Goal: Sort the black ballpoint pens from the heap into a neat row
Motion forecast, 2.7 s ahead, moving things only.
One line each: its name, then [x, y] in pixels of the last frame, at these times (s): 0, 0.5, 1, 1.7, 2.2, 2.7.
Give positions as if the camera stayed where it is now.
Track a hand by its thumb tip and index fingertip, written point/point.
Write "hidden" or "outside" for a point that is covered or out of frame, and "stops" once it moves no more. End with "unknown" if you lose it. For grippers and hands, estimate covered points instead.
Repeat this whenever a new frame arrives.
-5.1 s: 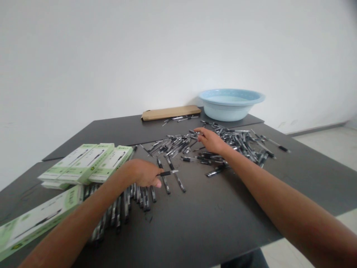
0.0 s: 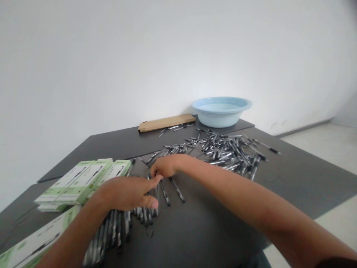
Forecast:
left hand: [156, 203]/[159, 177] [161, 209]/[166, 184] [160, 203]/[162, 179] [161, 204]/[164, 182] [160, 201]/[164, 186] [158, 199]/[164, 186]
right hand: [160, 176]/[156, 180] [159, 176]/[156, 175] [173, 179]/[175, 180] [217, 137]/[214, 136] [224, 140]/[218, 138] [224, 139]/[219, 137]

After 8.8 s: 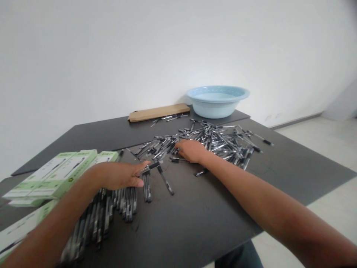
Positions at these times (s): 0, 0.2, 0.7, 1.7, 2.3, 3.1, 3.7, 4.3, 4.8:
clear pen barrel with black grip: [148, 169] [148, 169] [151, 171] [151, 172] [151, 173] [152, 175] [152, 176] [151, 176] [146, 169]
thin pen ink refill: hidden hidden hidden hidden [184, 142] [183, 151] [183, 152] [181, 146] [174, 153]
left hand: [142, 183]/[147, 163] [143, 184]/[148, 163] [143, 186]/[149, 166] [142, 187]/[148, 169] [142, 187]/[149, 169] [140, 189]/[149, 172] [142, 190]/[150, 174] [142, 191]/[148, 182] [137, 184]/[145, 175]
right hand: [180, 151]/[177, 149] [181, 151]/[179, 150] [184, 147]/[183, 146] [199, 142]/[198, 143] [193, 142]/[191, 143] [189, 148]/[190, 149] [190, 149]/[191, 150] [192, 142]/[187, 141] [189, 149]/[185, 149]

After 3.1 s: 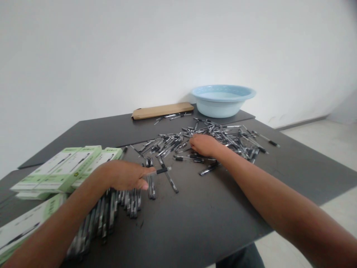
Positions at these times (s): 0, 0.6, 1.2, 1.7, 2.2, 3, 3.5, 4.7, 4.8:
clear pen barrel with black grip: [156, 172] [157, 173] [156, 173] [151, 166] stops
thin pen ink refill: [187, 150] [187, 150] [185, 144] [179, 150] [179, 151] [179, 153] [180, 151] [176, 152] [175, 155]
left hand: [145, 185]/[153, 169] [147, 187]/[154, 171] [147, 187]/[152, 179] [142, 180]/[149, 172] [142, 179]/[143, 180] [143, 181]/[144, 180] [144, 182]/[145, 180] [141, 179]/[139, 183] [142, 179]/[140, 183]
right hand: [193, 146]/[194, 147] [195, 147]/[195, 148] [197, 140]/[192, 139] [195, 147]/[190, 147] [196, 148]/[190, 148] [194, 144]/[189, 147] [192, 142]/[189, 144] [186, 148]/[183, 146] [184, 151]/[181, 148]

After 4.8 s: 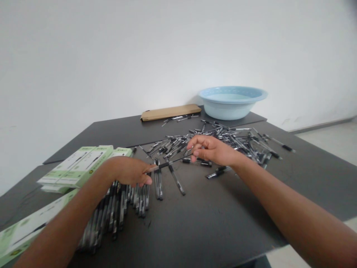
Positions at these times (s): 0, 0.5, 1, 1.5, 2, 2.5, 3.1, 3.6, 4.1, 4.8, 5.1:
thin pen ink refill: [182, 157] [183, 158] [184, 159] [182, 161] [179, 163] [178, 165] stops
right hand: [192, 154]/[189, 150] [193, 149]/[189, 149] [195, 159]/[197, 156] [192, 158]/[196, 159] [189, 162]/[191, 162] [185, 163]/[189, 166] [185, 165]/[188, 166] [186, 164]/[187, 164] [185, 165]/[186, 163] [185, 166]/[186, 166] [184, 167]/[186, 167]

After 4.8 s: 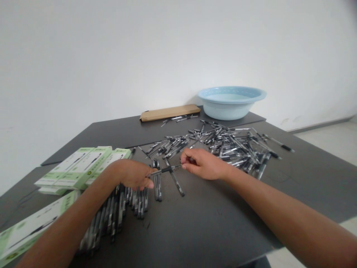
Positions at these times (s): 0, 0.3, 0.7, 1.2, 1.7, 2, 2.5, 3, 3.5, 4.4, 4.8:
left hand: [153, 186]/[150, 189] [152, 185]/[151, 188] [152, 185]/[150, 187] [152, 186]/[151, 187] [152, 186]/[152, 187] [152, 186]/[151, 188] [153, 187]/[152, 187] [155, 188]/[154, 187] [153, 188]/[153, 187] [151, 185]/[150, 187] [152, 186]/[154, 180]
right hand: [184, 167]/[185, 166] [183, 168]/[185, 168] [184, 167]/[185, 168] [184, 169]/[183, 168] [184, 168]/[185, 169] [183, 168]/[184, 169] [183, 169]/[184, 171] [182, 169]/[183, 172] [182, 171]/[183, 173] [183, 175]/[176, 164] [205, 136]/[203, 137]

